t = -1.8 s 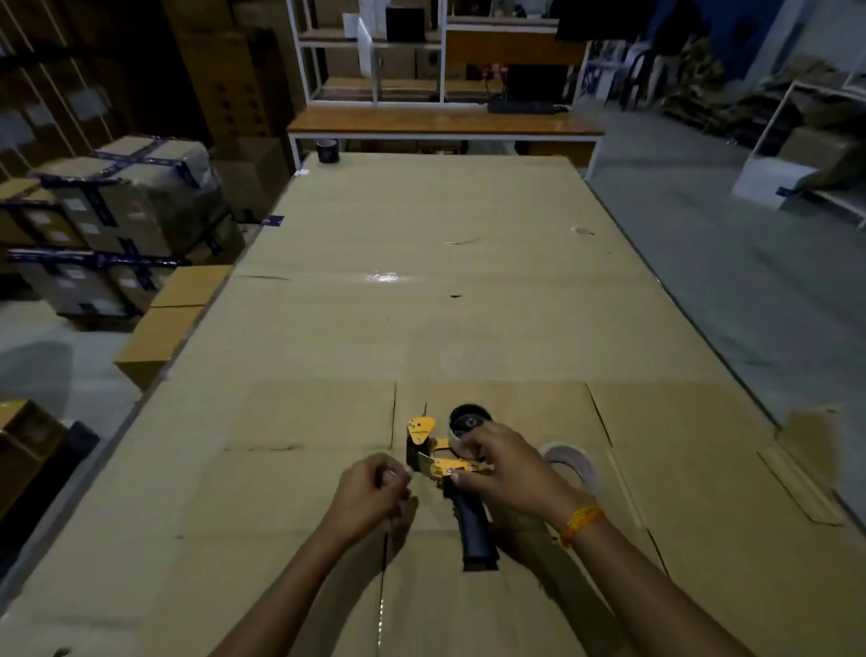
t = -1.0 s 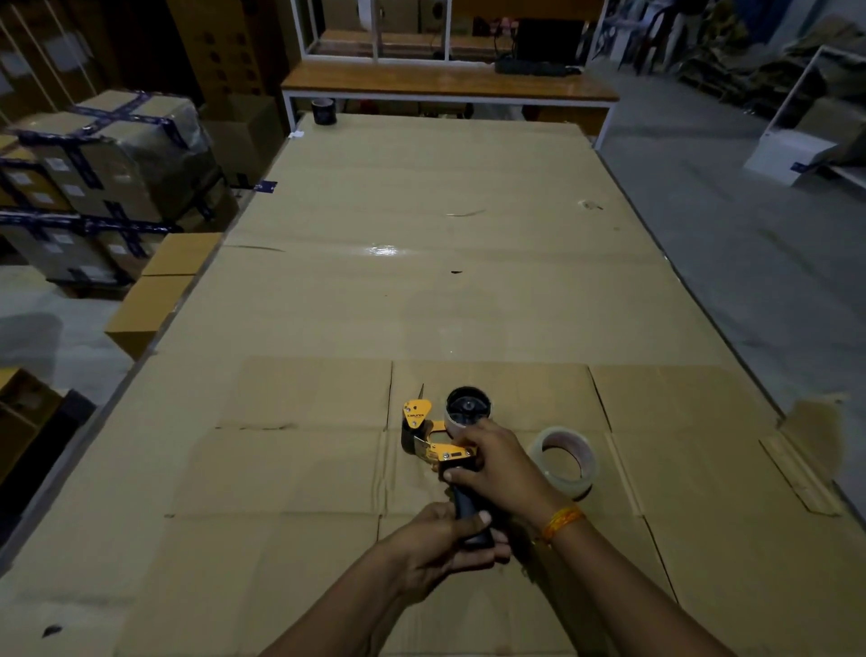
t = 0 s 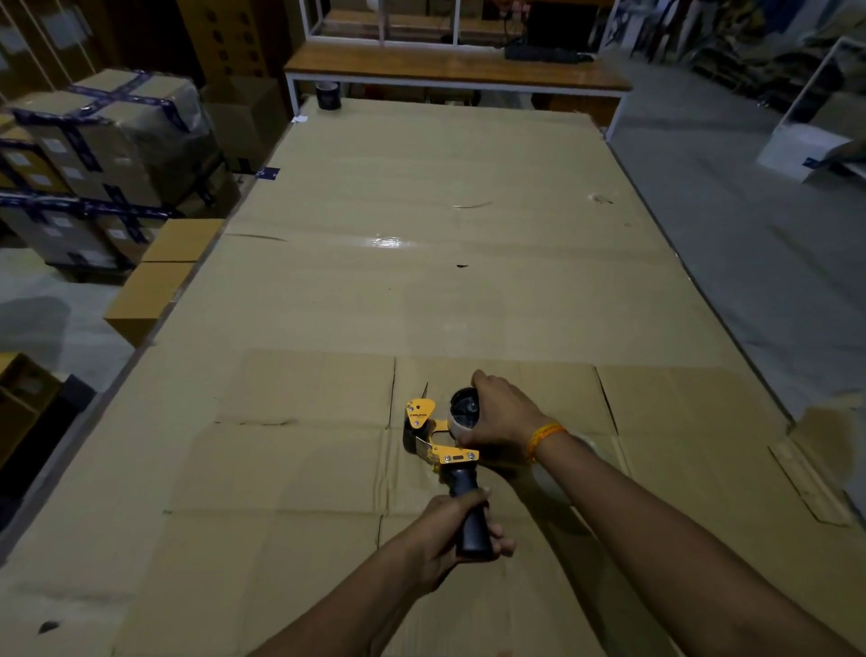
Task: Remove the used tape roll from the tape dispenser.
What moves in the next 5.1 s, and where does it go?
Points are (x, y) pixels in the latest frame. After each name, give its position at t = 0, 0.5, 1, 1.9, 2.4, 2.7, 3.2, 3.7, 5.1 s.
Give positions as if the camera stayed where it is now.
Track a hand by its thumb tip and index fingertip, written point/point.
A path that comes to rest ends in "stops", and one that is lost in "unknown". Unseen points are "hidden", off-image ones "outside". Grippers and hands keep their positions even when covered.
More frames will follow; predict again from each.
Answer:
yellow and black tape dispenser: (456, 456) (444, 461) (441, 463) (443, 463) (454, 466) (447, 465) (448, 469) (449, 470) (415, 480)
used-up whitish tape roll: (465, 415) (466, 421) (466, 422) (471, 420) (462, 427) (460, 424) (460, 425) (461, 422) (405, 404)
left hand: (493, 495)/(493, 516) (472, 479)/(469, 498) (471, 485)/(466, 500) (475, 490)/(468, 503) (442, 415)/(422, 440) (456, 389)/(434, 399) (449, 407)/(434, 413) (447, 410)/(436, 412) (431, 427)/(422, 397)
right hand: (453, 434)/(474, 390) (457, 424)/(478, 414) (459, 425)/(483, 412) (470, 424)/(485, 414) (474, 425)/(490, 424) (474, 424)/(486, 426) (471, 423)/(482, 426) (475, 422)/(486, 427) (432, 445)/(433, 393)

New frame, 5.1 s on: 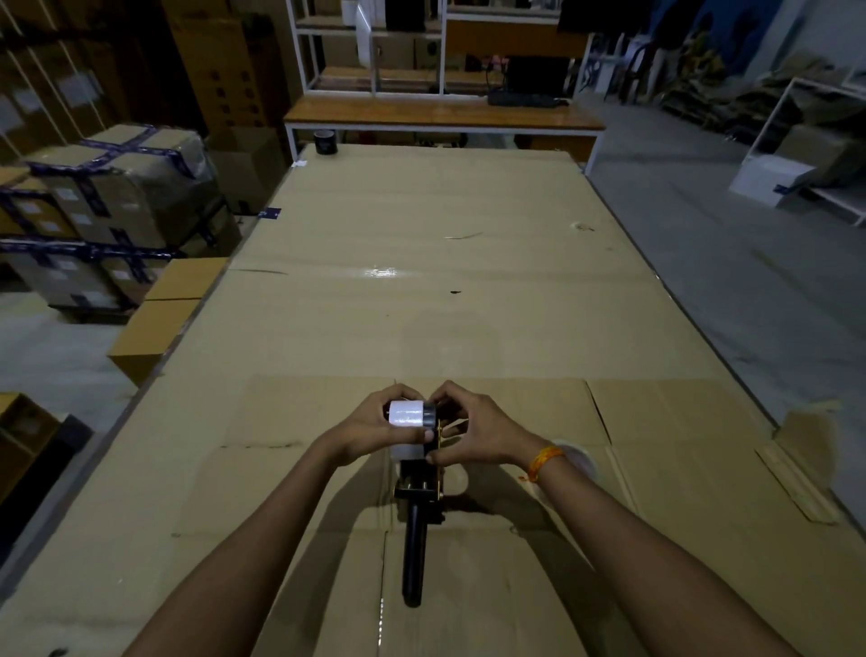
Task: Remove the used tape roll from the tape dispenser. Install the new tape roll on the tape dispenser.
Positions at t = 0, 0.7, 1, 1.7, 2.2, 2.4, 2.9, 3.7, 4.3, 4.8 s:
yellow and black tape dispenser: (418, 488) (429, 490) (430, 493) (435, 496) (478, 470) (485, 470) (435, 506) (441, 515) (429, 510) (412, 499)
used-up whitish tape roll: (406, 417) (415, 419) (415, 420) (413, 425) (396, 412) (409, 412) (437, 413) (536, 409) stops
left hand: (431, 437)/(422, 411) (440, 437)/(434, 407) (436, 440)/(436, 409) (434, 444)/(426, 417) (420, 430)/(387, 397) (436, 423)/(401, 398) (458, 400)/(425, 394) (466, 489)/(447, 480) (418, 543)/(387, 547) (441, 562)/(431, 593)
right hand: (433, 455)/(432, 406) (447, 457)/(444, 408) (448, 460)/(448, 410) (454, 460)/(454, 416) (497, 450)/(499, 403) (493, 457)/(499, 409) (434, 461)/(450, 384) (525, 433)/(544, 388) (428, 541)/(415, 496) (410, 513)/(398, 494)

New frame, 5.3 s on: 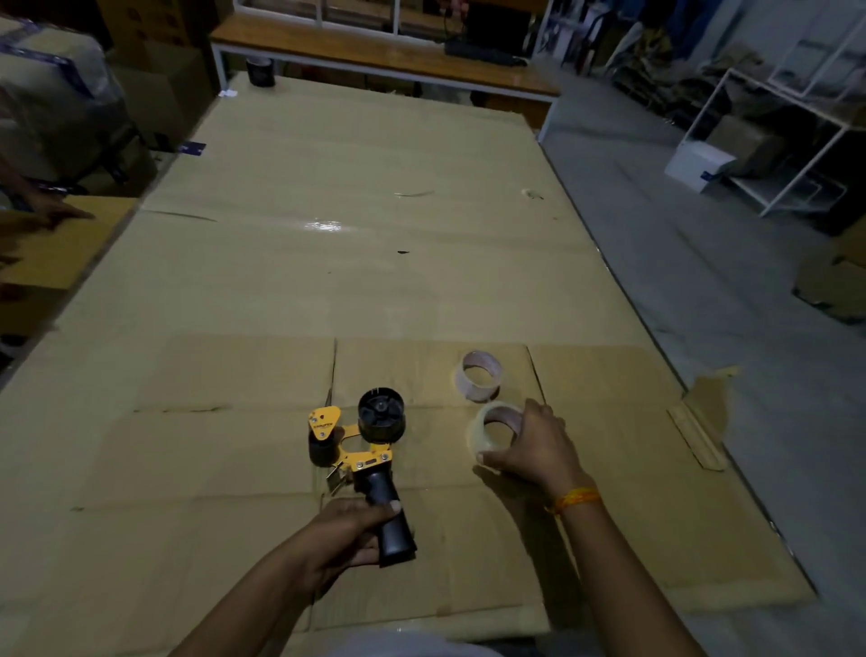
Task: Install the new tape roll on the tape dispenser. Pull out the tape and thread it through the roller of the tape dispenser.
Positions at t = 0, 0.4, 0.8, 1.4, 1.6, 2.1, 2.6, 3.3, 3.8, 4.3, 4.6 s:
yellow and black tape dispenser: (365, 461) (368, 460) (368, 462) (371, 461) (373, 461) (372, 461) (371, 460) (369, 464) (376, 460) (376, 458) (387, 453)
full clear tape roll: (499, 435) (485, 433) (389, 396) (374, 411) (377, 415) (381, 419) (378, 420) (383, 417) (385, 416) (384, 414) (391, 412)
left hand: (401, 512)/(399, 518) (403, 513)/(401, 514) (404, 513)/(400, 511) (401, 511)/(398, 515) (401, 512)/(398, 514) (400, 510)/(398, 514) (400, 511)/(396, 514) (315, 442)/(314, 458) (359, 441)/(337, 421) (350, 441)/(341, 435) (348, 442)/(349, 434)
right hand: (479, 460)/(497, 427) (470, 465)/(489, 423) (387, 431)/(403, 369) (376, 440)/(380, 387) (377, 452)/(388, 400) (409, 430)/(361, 388) (396, 442)/(360, 388) (366, 489)/(408, 431) (363, 509)/(387, 492) (371, 503)/(390, 488) (381, 495)/(399, 482)

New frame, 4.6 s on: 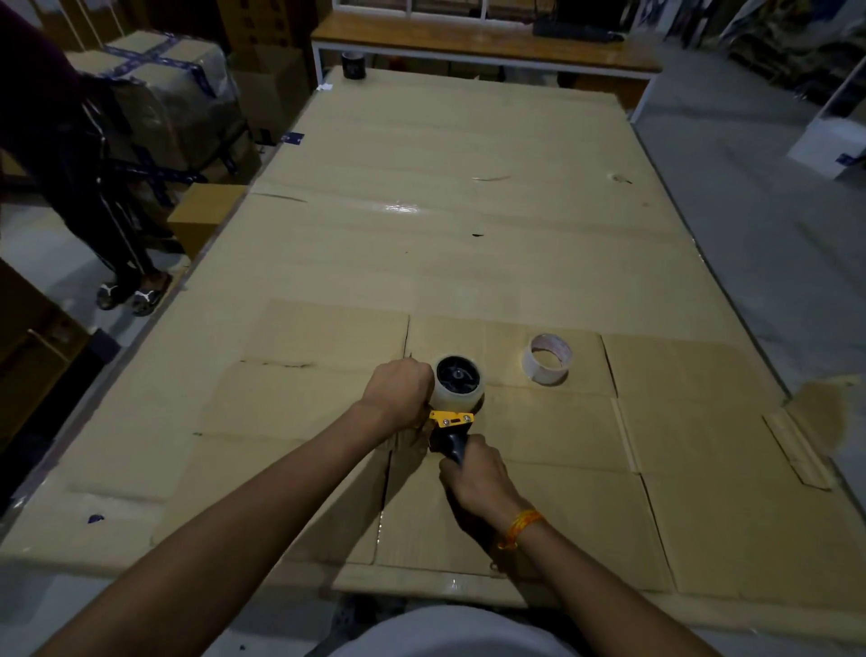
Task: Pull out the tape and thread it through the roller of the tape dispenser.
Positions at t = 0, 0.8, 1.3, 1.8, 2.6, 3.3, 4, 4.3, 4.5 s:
yellow and black tape dispenser: (451, 421) (483, 409) (468, 420) (466, 431) (474, 433) (476, 427) (480, 425) stops
full clear tape roll: (457, 383) (481, 374) (461, 383) (458, 394) (464, 397) (469, 399) hidden hidden hidden
left hand: (416, 405)/(417, 398) (429, 398)/(422, 387) (424, 355)/(423, 354) (424, 332)/(424, 333) (463, 319)/(441, 322) (440, 347)/(430, 372) (447, 344)/(441, 353) (452, 338)/(438, 341) (453, 336)/(441, 337)
right hand: (443, 459)/(460, 450) (477, 448)/(483, 445) (478, 472)/(475, 470) (471, 484)/(465, 481) (477, 488)/(481, 485) (473, 481)/(474, 478) (475, 480)/(485, 481) stops

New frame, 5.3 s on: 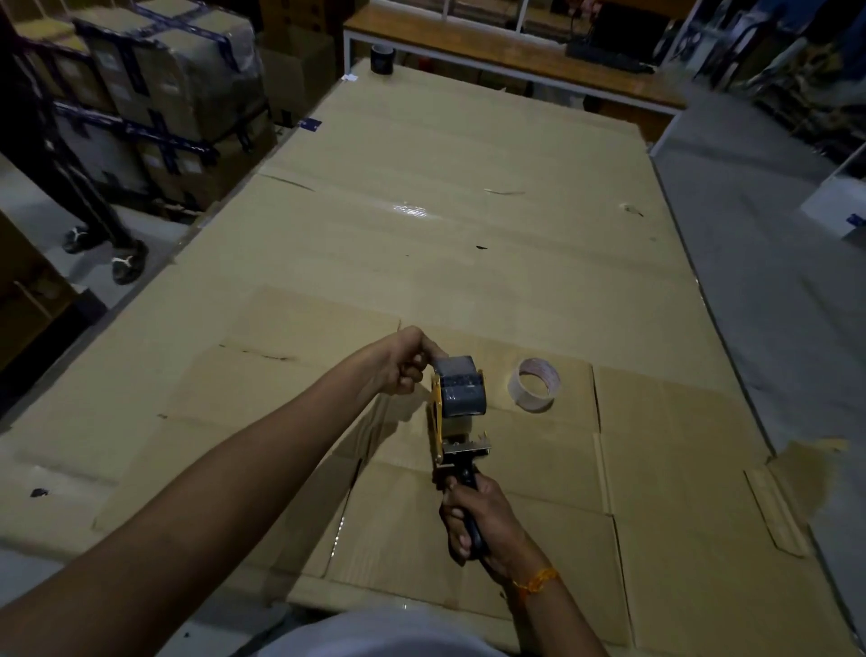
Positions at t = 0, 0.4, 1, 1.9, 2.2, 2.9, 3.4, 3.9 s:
yellow and black tape dispenser: (460, 444) (462, 442) (463, 438) (444, 416) (454, 425) (458, 397) (453, 404) (436, 412)
full clear tape roll: hidden hidden hidden hidden hidden (482, 368) (477, 379) (454, 379)
left hand: (433, 364)/(438, 363) (436, 364)/(428, 358) (423, 351)/(423, 368) (452, 490)/(454, 473) (455, 500)/(457, 483) (453, 460)/(464, 435) (402, 445)/(407, 441) (396, 443)/(407, 444)
right hand: (443, 495)/(456, 505) (443, 493)/(457, 506) (442, 483)/(453, 501) (459, 408)/(422, 453) (469, 400)/(430, 461) (444, 410)/(435, 410) (442, 425)/(459, 433) (422, 437)/(443, 443)

